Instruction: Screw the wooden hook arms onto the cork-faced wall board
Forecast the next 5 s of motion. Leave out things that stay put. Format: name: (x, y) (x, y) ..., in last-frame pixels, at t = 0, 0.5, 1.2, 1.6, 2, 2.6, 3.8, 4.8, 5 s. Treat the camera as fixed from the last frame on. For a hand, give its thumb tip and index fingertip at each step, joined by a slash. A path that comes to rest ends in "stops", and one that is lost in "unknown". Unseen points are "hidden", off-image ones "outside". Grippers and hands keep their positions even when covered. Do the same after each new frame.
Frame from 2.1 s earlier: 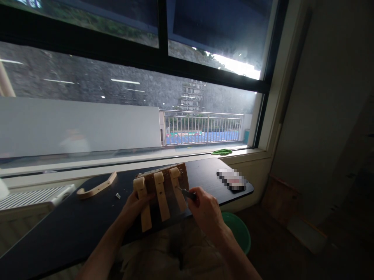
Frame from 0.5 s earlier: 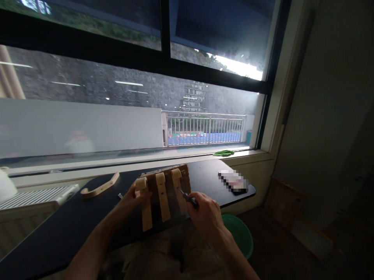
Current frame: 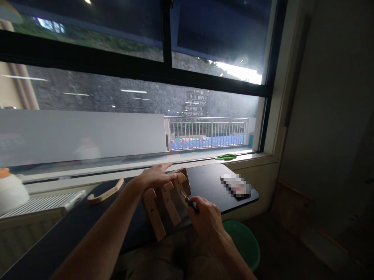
cork-faced board with wooden hooks: (167, 199) (169, 200) (169, 200) (168, 200) (167, 193) (165, 187) (173, 190) stops
left hand: (177, 177)/(174, 168) (178, 189)/(184, 176) (185, 181)/(182, 175) (184, 181)/(182, 175) (177, 171)/(173, 168) (154, 173)/(146, 162) (167, 199)/(164, 190) stops
right hand: (193, 208)/(190, 202) (193, 207)/(190, 201) (193, 204)/(191, 201) (196, 206)/(193, 200) (199, 203)/(196, 196) (194, 204)/(190, 196) (189, 208)/(185, 200) (191, 205)/(187, 199) (190, 209)/(187, 200)

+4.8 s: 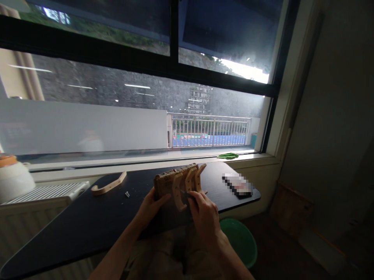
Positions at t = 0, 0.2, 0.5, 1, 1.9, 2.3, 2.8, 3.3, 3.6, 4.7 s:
cork-faced board with wooden hooks: (176, 185) (177, 186) (177, 185) (176, 185) (177, 184) (177, 185) (178, 185) (177, 185) (177, 185) (178, 174)
black-handled screwdriver: (191, 198) (189, 199) (188, 201) (189, 201) (190, 200) (189, 202) (190, 201) (190, 199) (191, 198) (199, 183)
left hand: (170, 194)/(167, 185) (171, 195)/(168, 185) (172, 196)/(169, 188) (171, 196)/(169, 188) (171, 196)/(168, 188) (171, 196)/(169, 187) (172, 196)/(170, 187) (171, 196)/(169, 187) (172, 196)/(169, 188) (172, 175)/(170, 173)
right hand: (193, 200)/(189, 194) (193, 204)/(189, 196) (192, 205)/(191, 201) (192, 208)/(190, 199) (193, 204)/(192, 200) (191, 207)/(192, 196) (191, 204)/(191, 199) (192, 202)/(191, 200) (192, 201)/(192, 201) (202, 186)/(199, 194)

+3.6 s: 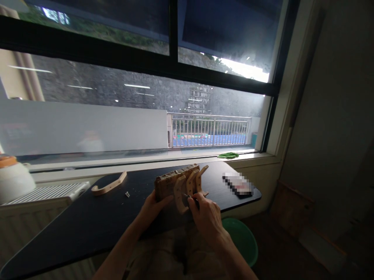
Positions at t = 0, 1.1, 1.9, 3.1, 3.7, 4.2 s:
cork-faced board with wooden hooks: (178, 185) (178, 174) (182, 175) (188, 176) stops
black-handled screwdriver: (191, 198) (199, 183) (199, 168) (203, 169) (212, 168) (207, 165)
curved wooden hook arm: (111, 186) (111, 186) (111, 186) (111, 186) (119, 172) (174, 164)
left hand: (172, 196)/(170, 188) (172, 175)/(170, 173) (173, 169)/(172, 174) (168, 182)/(169, 171) (129, 169)/(125, 172) (171, 157)/(174, 156)
right hand: (193, 201)/(192, 201) (202, 186)/(200, 193) (197, 169)/(199, 171) (199, 174)/(200, 168) (207, 171)/(206, 169) (198, 170)/(196, 165)

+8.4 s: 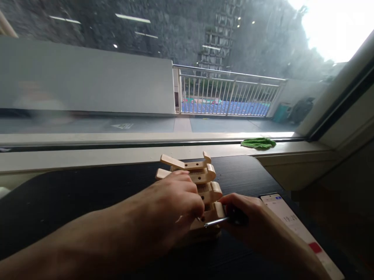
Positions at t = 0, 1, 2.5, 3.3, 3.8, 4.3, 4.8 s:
black-handled screwdriver: (228, 219) (228, 219) (225, 223) (251, 212) (237, 209) (222, 207) (214, 193)
curved wooden hook arm: (209, 215) (210, 213) (208, 216) (200, 217) stops
left hand: (213, 218)/(211, 236) (219, 228)/(212, 235) (217, 229)/(214, 234) (216, 225)/(203, 232) (213, 223)/(201, 231) (215, 226)/(202, 236) (217, 224)/(203, 230)
right hand: (229, 222)/(220, 213) (228, 223)/(219, 213) (227, 229)/(220, 221) (264, 220)/(241, 209) unknown

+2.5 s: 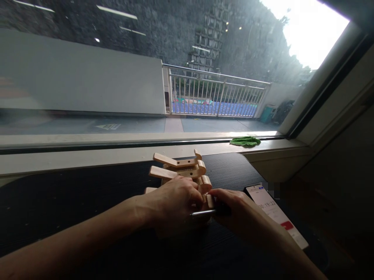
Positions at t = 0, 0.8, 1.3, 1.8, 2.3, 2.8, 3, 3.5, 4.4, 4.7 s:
black-handled screwdriver: (214, 210) (233, 196) (222, 194) (210, 192) (203, 181) (206, 182) stops
left hand: (207, 214)/(204, 220) (206, 212)/(195, 219) (203, 211)/(193, 219) (205, 212)/(194, 222) (206, 210)/(195, 216) stops
right hand: (215, 214)/(209, 208) (244, 201)/(226, 194) unknown

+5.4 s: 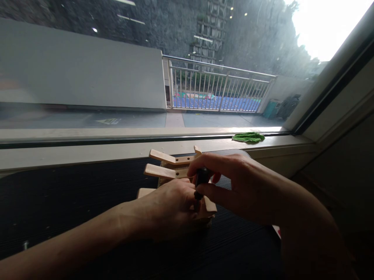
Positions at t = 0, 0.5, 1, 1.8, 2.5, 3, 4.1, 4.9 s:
left hand: (209, 216)/(197, 225) (201, 212)/(194, 225) (209, 213)/(207, 213) (210, 214)/(196, 227) (205, 209)/(200, 216) (206, 210)/(199, 221) (207, 213)/(201, 218) (206, 215)/(203, 221)
right hand: (204, 192)/(189, 184) (198, 181)/(189, 175) (197, 189)/(185, 182) (203, 179)/(188, 171) (210, 182)/(188, 178) (202, 178)/(190, 173) (205, 178)/(188, 171) (211, 185)/(190, 179)

